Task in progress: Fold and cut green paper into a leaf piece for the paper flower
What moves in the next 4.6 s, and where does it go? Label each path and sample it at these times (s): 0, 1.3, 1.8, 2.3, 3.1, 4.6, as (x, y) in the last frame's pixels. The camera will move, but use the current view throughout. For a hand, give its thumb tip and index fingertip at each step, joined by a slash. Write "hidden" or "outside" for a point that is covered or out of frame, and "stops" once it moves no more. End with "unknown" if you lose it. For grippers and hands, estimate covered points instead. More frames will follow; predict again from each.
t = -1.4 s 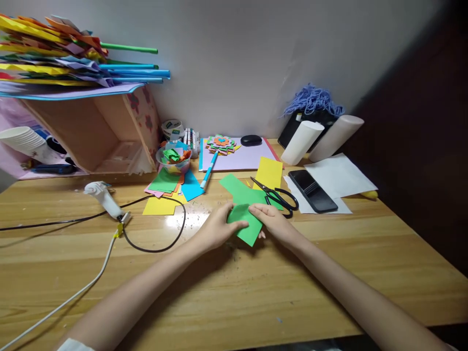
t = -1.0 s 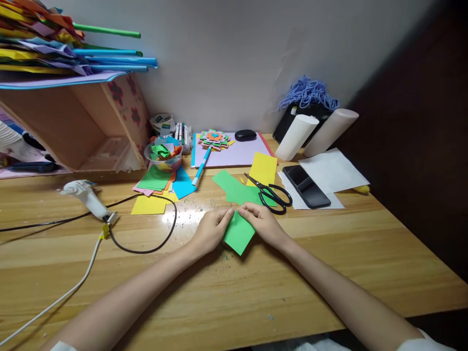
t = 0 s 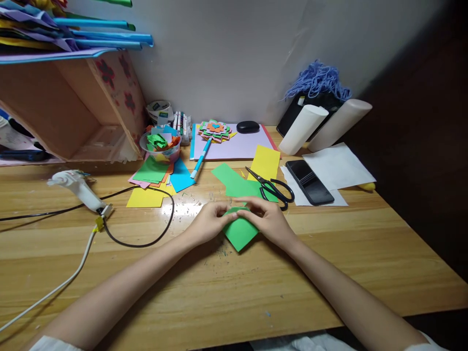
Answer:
folded green paper square: (240, 230) (244, 230) (243, 230) (241, 226) (243, 232) (244, 199)
left hand: (268, 216)/(262, 225) (263, 213)/(258, 226) (263, 213)/(254, 226) (260, 207)/(254, 223) (265, 219)/(255, 231) (251, 198)/(252, 200)
right hand: (266, 214)/(261, 206) (270, 214)/(264, 213) (270, 219)/(262, 218) (273, 216)/(266, 213) (269, 218)/(271, 221) (288, 201)/(283, 197)

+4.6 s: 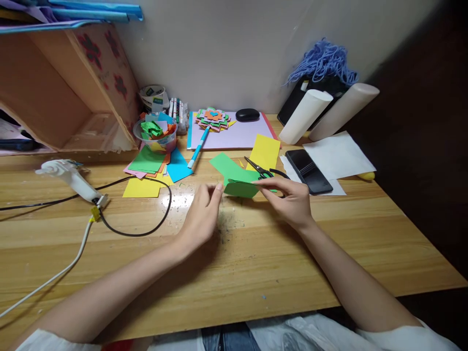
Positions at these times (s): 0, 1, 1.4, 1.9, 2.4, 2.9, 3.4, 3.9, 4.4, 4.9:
folded green paper square: (241, 188) (238, 192) (237, 187) (238, 187) (237, 189) (236, 189) (236, 187) (237, 189) (237, 184) (241, 202)
left hand: (248, 187)/(250, 190) (265, 204)/(266, 210) (267, 204)/(266, 210) (268, 204)/(267, 206) (268, 205)/(265, 210) (267, 206)/(266, 209) (266, 202)/(265, 206) (267, 205)/(264, 210) (259, 197)/(255, 206) (257, 200)/(252, 207)
right hand: (286, 190)/(281, 186) (267, 206)/(266, 207) (267, 202)/(270, 201) (271, 198)/(276, 189) (268, 203)/(271, 196) (271, 199)/(270, 196) (271, 198)/(272, 197) (266, 205)/(266, 196) (275, 195)/(268, 196) (274, 195)/(271, 184)

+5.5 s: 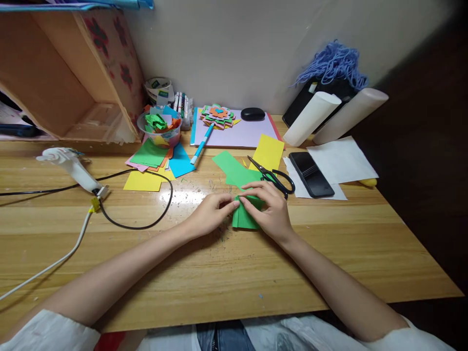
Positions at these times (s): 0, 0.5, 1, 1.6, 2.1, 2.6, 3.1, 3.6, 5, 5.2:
folded green paper square: (246, 214) (241, 218) (239, 221) (239, 222) (238, 223) (238, 214) (238, 218) (238, 216) (242, 196) (241, 197)
left hand: (265, 204)/(260, 217) (264, 202)/(263, 211) (263, 200)/(257, 211) (262, 200)/(254, 214) (264, 202)/(252, 213) (261, 196)/(254, 209) (263, 202)/(256, 213) (265, 202)/(259, 213) (265, 197)/(263, 215) (264, 198)/(264, 213)
right hand: (270, 201)/(266, 199) (272, 204)/(265, 202) (269, 209)/(263, 207) (270, 210)/(264, 208) (271, 213)/(261, 211) (273, 202)/(269, 203) (268, 207)/(270, 207) (269, 205)/(270, 208) (273, 210)/(264, 207) (268, 215)/(263, 212)

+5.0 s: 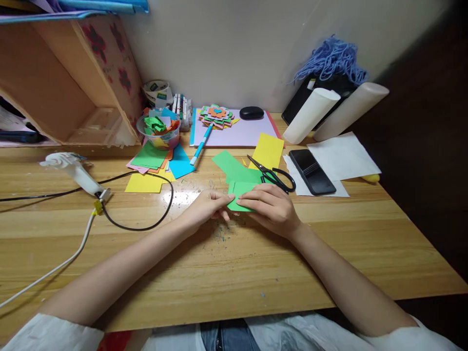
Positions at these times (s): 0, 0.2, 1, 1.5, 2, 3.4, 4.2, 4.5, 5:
folded green paper square: (241, 196) (241, 197) (239, 188) (240, 186) (239, 187) (236, 188) (238, 185) (239, 183) (242, 183)
left hand: (265, 197)/(263, 215) (264, 198)/(264, 213) (267, 203)/(265, 211) stops
right hand: (273, 209)/(264, 207) (268, 214)/(263, 212) (265, 205)/(265, 208) (267, 202)/(269, 204) (268, 197)/(273, 195) (274, 201)/(279, 202) (273, 198)/(272, 194) (267, 204)/(264, 198) (264, 203)/(265, 204)

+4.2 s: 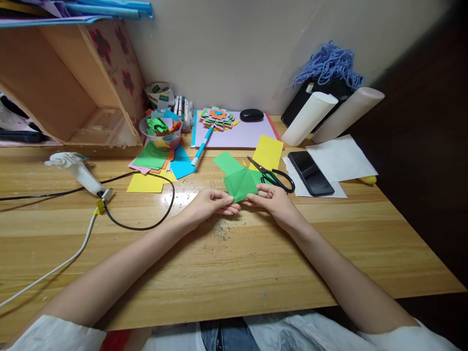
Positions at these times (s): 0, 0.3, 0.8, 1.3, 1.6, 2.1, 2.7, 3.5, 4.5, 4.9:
folded green paper square: (240, 185) (240, 184) (243, 183) (243, 185) (240, 185) (240, 189) (246, 205) (239, 218) (238, 206) (243, 204)
left hand: (265, 201)/(264, 207) (266, 203)/(266, 207) (266, 203)/(266, 209) (269, 205)/(261, 211) (266, 202)/(256, 209) (266, 205)/(256, 210) (260, 191)/(267, 205) (265, 203)/(264, 213) (268, 205)/(264, 184) (274, 233)/(276, 189)
right hand: (274, 198)/(272, 194) (268, 204)/(265, 198) (265, 203)/(266, 204) (265, 204)/(266, 204) (273, 195)/(269, 209) (268, 203)/(270, 204) (284, 201)/(276, 200) (272, 204)/(269, 206) (270, 200)/(273, 204) (274, 196)/(274, 198)

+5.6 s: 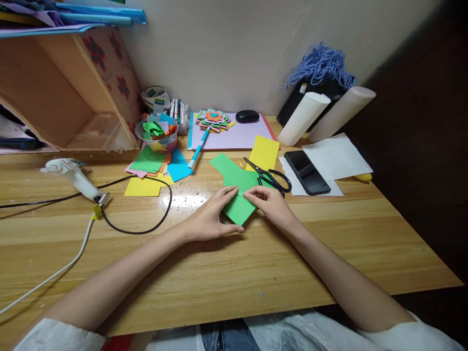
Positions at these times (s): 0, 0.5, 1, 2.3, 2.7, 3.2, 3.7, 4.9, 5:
folded green paper square: (239, 206) (239, 205) (240, 206) (231, 193) (232, 184) (232, 185) (230, 190) stops
left hand: (270, 233)/(269, 190) (264, 227)/(270, 192) (264, 232)/(269, 191) (248, 192)/(253, 198) (245, 185)/(249, 185) (241, 184)/(247, 179) (253, 192)/(248, 179) stops
right hand: (270, 197)/(269, 200) (270, 196)/(267, 199) (269, 198)/(266, 199) (264, 205)/(263, 189) (279, 186)/(275, 187) (281, 185)/(277, 189) (277, 190)/(281, 188) (267, 202)/(265, 193) (264, 207)/(263, 193)

